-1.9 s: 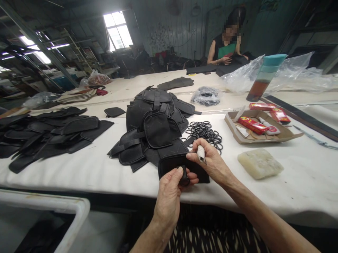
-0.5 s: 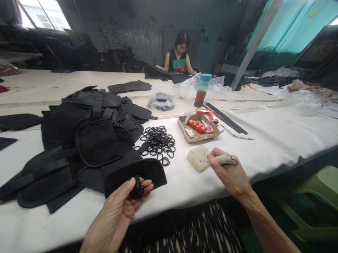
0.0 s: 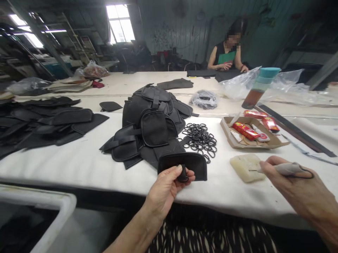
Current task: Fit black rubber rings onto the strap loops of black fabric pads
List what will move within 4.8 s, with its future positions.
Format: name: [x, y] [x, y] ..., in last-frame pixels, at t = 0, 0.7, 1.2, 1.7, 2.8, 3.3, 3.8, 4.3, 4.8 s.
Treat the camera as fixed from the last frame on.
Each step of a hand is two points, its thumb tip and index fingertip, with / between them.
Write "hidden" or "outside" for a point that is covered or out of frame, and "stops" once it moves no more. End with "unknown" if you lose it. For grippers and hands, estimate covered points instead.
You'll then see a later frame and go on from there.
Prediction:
white-handled awl: [283, 169] [251, 179] [228, 172] [222, 176] [244, 204] [227, 204] [241, 201] [247, 201] [241, 182]
black fabric pad with strap: [182, 167] [183, 167] [181, 169] [181, 168] [179, 170] [178, 171] [65, 108] [32, 125] [32, 125]
black fabric pad with strap: [161, 151] [161, 151] [161, 151] [161, 151] [161, 151] [161, 151] [161, 151] [167, 159] [162, 156]
left hand: [183, 167]/[188, 171] [183, 168]/[190, 171] [184, 170]/[190, 172] [182, 169]/[191, 173] [179, 168]/[184, 176] [175, 166]/[180, 173] [75, 108]/[93, 106] [187, 149]/[185, 149] [176, 153]/[182, 155]
right hand: [262, 167]/[270, 176] [240, 169]/[233, 174] [215, 163]/[212, 173] [208, 168]/[205, 176] [218, 190]/[217, 190] [209, 192]/[207, 191] [224, 193]/[221, 190] [224, 185]/[221, 181] [228, 172]/[223, 166]

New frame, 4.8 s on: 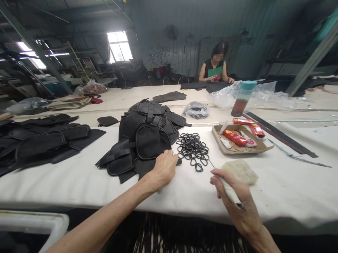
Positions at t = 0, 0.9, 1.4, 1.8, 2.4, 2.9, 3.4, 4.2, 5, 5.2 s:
white-handled awl: [228, 188] [181, 170] [187, 171] [200, 165] [203, 162] [200, 163] [201, 160] [194, 169] [193, 170] [191, 181]
black fabric pad with strap: [157, 167] [135, 168] [148, 196] [163, 191] [176, 197] [173, 194] [174, 200] [174, 204] [174, 186] [170, 186]
black rubber ring: hidden hidden hidden hidden [188, 163] [185, 173] [184, 171] [180, 174] hidden hidden
left hand: [170, 163]/[176, 165] [127, 147]/[131, 144] [148, 173]/[152, 177] [163, 166]/[168, 168] [181, 170]/[186, 177] [180, 175]/[185, 184] [180, 175]/[185, 165] [179, 173]/[182, 169] [170, 173]/[179, 193] [172, 175]/[179, 189]
right hand: [216, 179]/[212, 174] [181, 168]/[178, 172] [189, 174]/[186, 178] [199, 164]/[194, 166] [189, 160]/[196, 160] [188, 168]/[192, 166] [188, 168]/[193, 164] [183, 172]/[189, 169] [181, 169]/[184, 166] unknown

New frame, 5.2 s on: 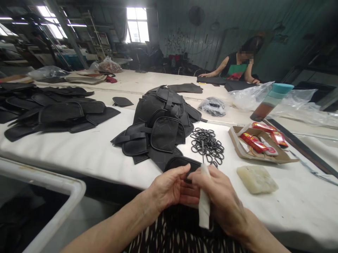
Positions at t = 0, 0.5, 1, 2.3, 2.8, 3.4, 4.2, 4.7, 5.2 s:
white-handled awl: [214, 176] [206, 206] [203, 192] [204, 190] [211, 175] [210, 175] [209, 171] stops
left hand: [189, 166]/[197, 180] [192, 173]/[196, 180] [185, 171]/[193, 186] [192, 179]/[198, 192] [189, 176]/[195, 186] [189, 178]/[189, 184] [186, 176]/[188, 183] [187, 176]/[189, 183] [186, 175]/[187, 180]

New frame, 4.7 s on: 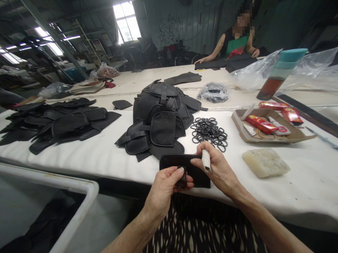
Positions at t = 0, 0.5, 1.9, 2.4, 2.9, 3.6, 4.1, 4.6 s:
white-handled awl: [206, 160] [205, 159] outside [318, 164] [319, 171] [238, 165] [232, 163] [227, 166]
black fabric pad with strap: [185, 170] [185, 169] [193, 154] [193, 155] [189, 159] stops
left hand: [185, 168]/[188, 174] [185, 167]/[187, 172] [191, 158]/[194, 158] [191, 159]/[193, 158] [192, 159]/[193, 162] [192, 162]/[196, 164] stops
right hand: [195, 160]/[200, 158] [194, 158]/[200, 156] [299, 161]/[303, 176] [285, 154]/[298, 170] [314, 161]/[321, 182] [227, 154]/[221, 163] [221, 153]/[216, 162] [214, 158]/[212, 164]

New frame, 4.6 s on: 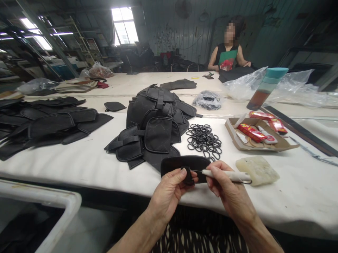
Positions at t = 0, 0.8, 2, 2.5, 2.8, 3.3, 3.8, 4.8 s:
white-handled awl: [224, 175] [265, 193] hidden [251, 192] [258, 191] [236, 174] [214, 165] [221, 157]
black fabric pad with strap: [185, 169] [184, 170] [45, 109] outside stops
black fabric pad with strap: [160, 157] [160, 157] [160, 157] [166, 158] [177, 160] [168, 151] [166, 154] [183, 166]
left hand: [188, 170]/[193, 172] [184, 168]/[187, 174] [79, 111]/[89, 107] [173, 169]/[175, 171] [183, 174]/[189, 177] [158, 155]/[156, 159] [160, 149]/[157, 151] [181, 146]/[181, 145]
right hand: [212, 166]/[209, 173] [238, 184]/[239, 180] unknown

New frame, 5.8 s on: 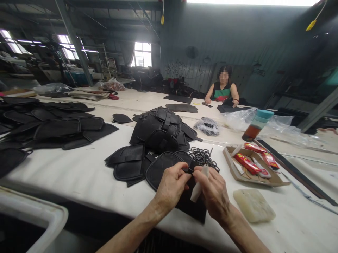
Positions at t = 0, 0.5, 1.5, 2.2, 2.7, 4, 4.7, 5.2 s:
white-handled awl: [200, 183] [203, 182] [201, 180] [189, 209] [184, 215] [205, 220] [203, 217] [202, 215]
black fabric pad with strap: [187, 199] [189, 198] [190, 201] [170, 191] [180, 199] [183, 193] stops
left hand: [190, 174]/[193, 170] [192, 178]/[190, 165] [191, 179]/[191, 179] [177, 194]/[182, 208] [182, 215]/[176, 212] [191, 196]/[193, 194] [193, 205]/[196, 208] [192, 199]/[196, 210]
right hand: [198, 179]/[192, 177] [197, 176]/[195, 175] [193, 177]/[196, 175] [184, 202]/[181, 198] [180, 227]/[171, 218] [198, 204]/[199, 202] [195, 203]/[198, 205] [195, 203]/[198, 204]

